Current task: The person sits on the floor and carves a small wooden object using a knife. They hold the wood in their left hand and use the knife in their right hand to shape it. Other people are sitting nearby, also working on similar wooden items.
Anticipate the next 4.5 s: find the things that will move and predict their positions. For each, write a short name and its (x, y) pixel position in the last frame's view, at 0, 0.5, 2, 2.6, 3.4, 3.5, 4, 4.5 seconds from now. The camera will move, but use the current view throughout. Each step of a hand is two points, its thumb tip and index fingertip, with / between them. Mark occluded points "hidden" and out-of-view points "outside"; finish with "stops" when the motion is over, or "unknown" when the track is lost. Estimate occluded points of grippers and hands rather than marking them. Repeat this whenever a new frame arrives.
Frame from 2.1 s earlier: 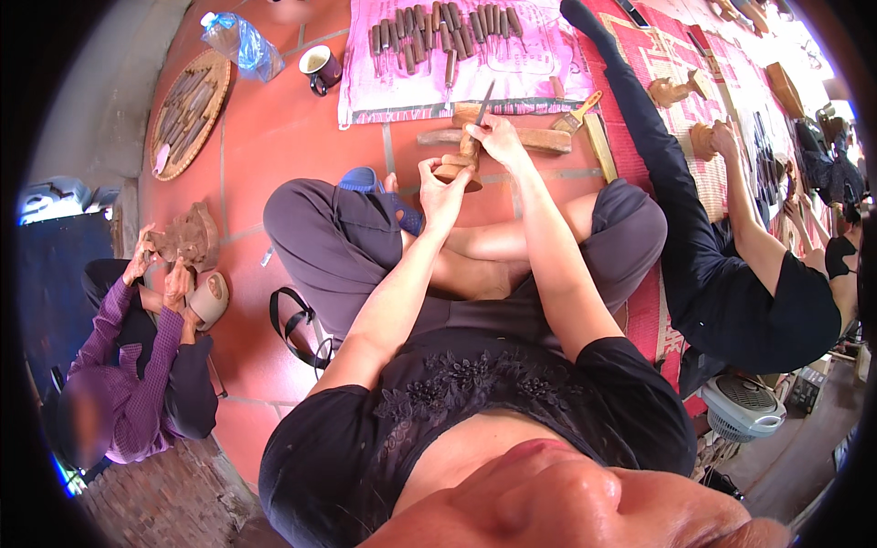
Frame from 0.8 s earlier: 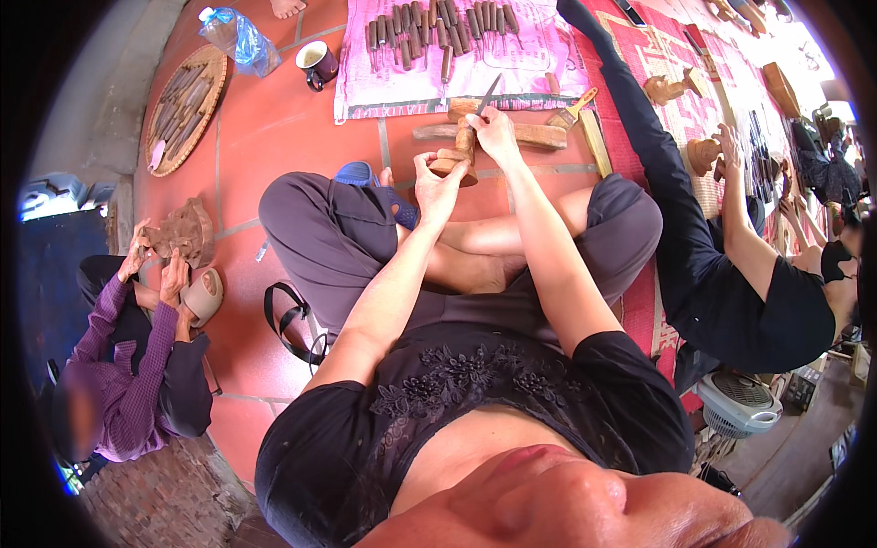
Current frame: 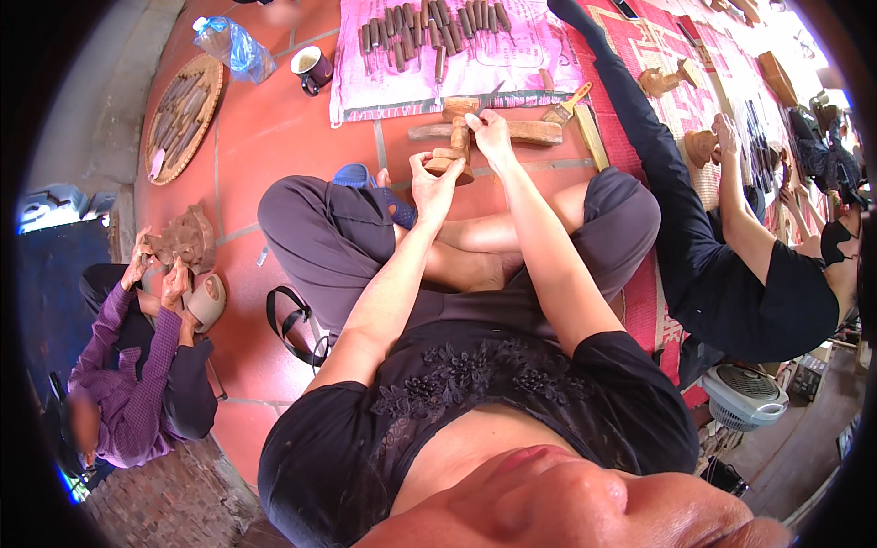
thin metal carving knife: (484, 105) (489, 110) (480, 99) (461, 101) (464, 101) (475, 98) (473, 105) (467, 106)
right hand: (467, 117)/(468, 122) (470, 113)/(467, 117) (456, 115)/(461, 115) (449, 120)/(460, 118) (452, 119)/(459, 121) (457, 116)/(462, 117) (455, 120)/(462, 120) (454, 125)/(461, 122)

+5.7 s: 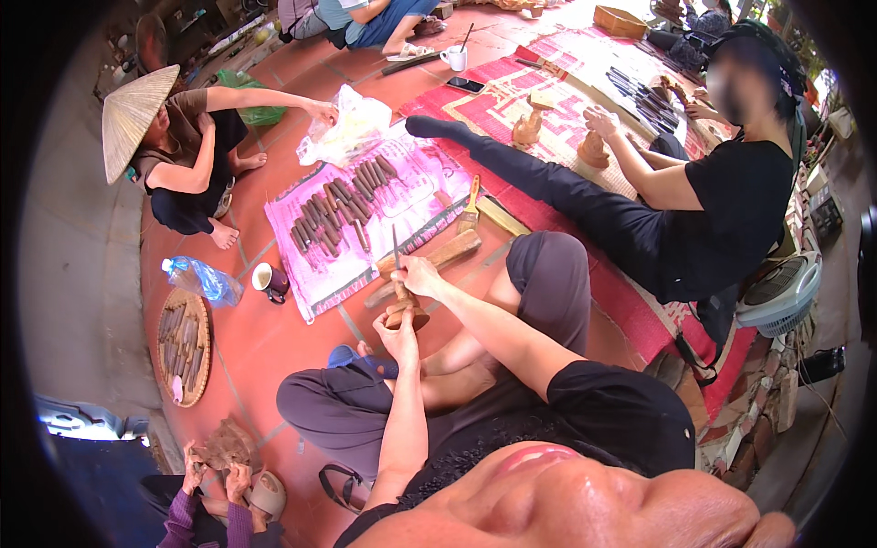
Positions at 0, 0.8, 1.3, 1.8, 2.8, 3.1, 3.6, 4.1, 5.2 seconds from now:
thin metal carving knife: (396, 252) (401, 246) (404, 248) (395, 259) (410, 245) (401, 255) (406, 244) (414, 251) (412, 247)

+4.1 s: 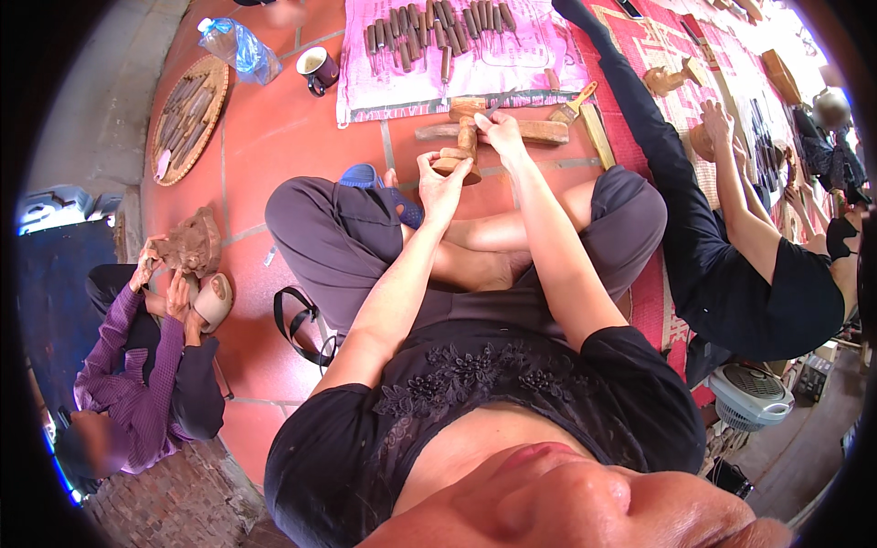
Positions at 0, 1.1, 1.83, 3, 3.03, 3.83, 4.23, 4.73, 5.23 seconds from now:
thin metal carving knife: (493, 108) (491, 104) (487, 99) (493, 100) (495, 102) (481, 108) (472, 105) (479, 99) (488, 98)

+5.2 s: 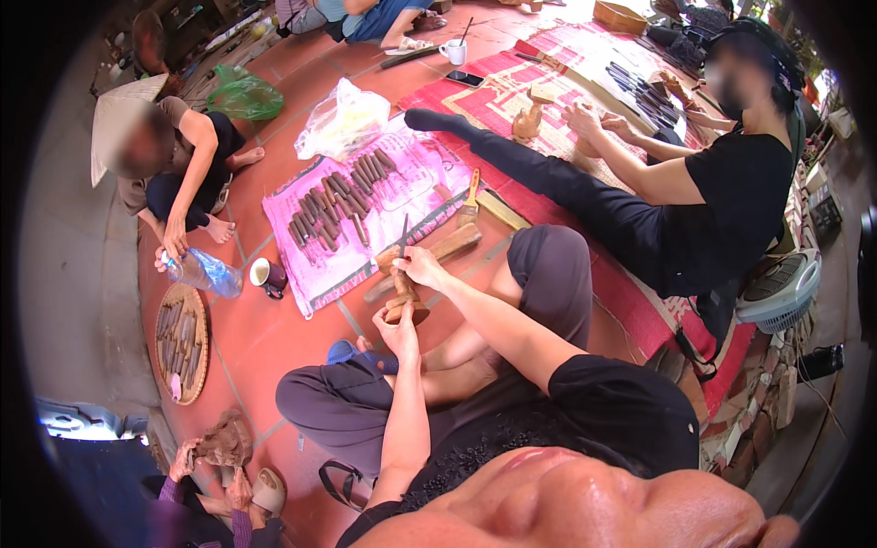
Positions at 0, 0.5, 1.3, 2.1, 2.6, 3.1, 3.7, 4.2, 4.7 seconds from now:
thin metal carving knife: (403, 241) (401, 248) (395, 253) (393, 257) (395, 251) (401, 241) (395, 255) (400, 247) (413, 236)

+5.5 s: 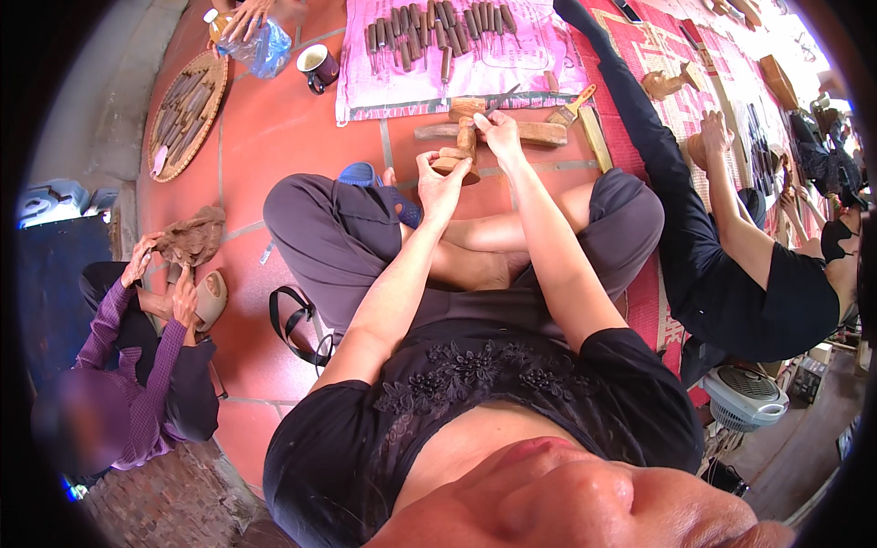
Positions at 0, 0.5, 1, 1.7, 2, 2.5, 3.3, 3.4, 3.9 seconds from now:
thin metal carving knife: (496, 104) (487, 111) (493, 103) (490, 107) (493, 103) (483, 107) (478, 106) (485, 100) (493, 101)

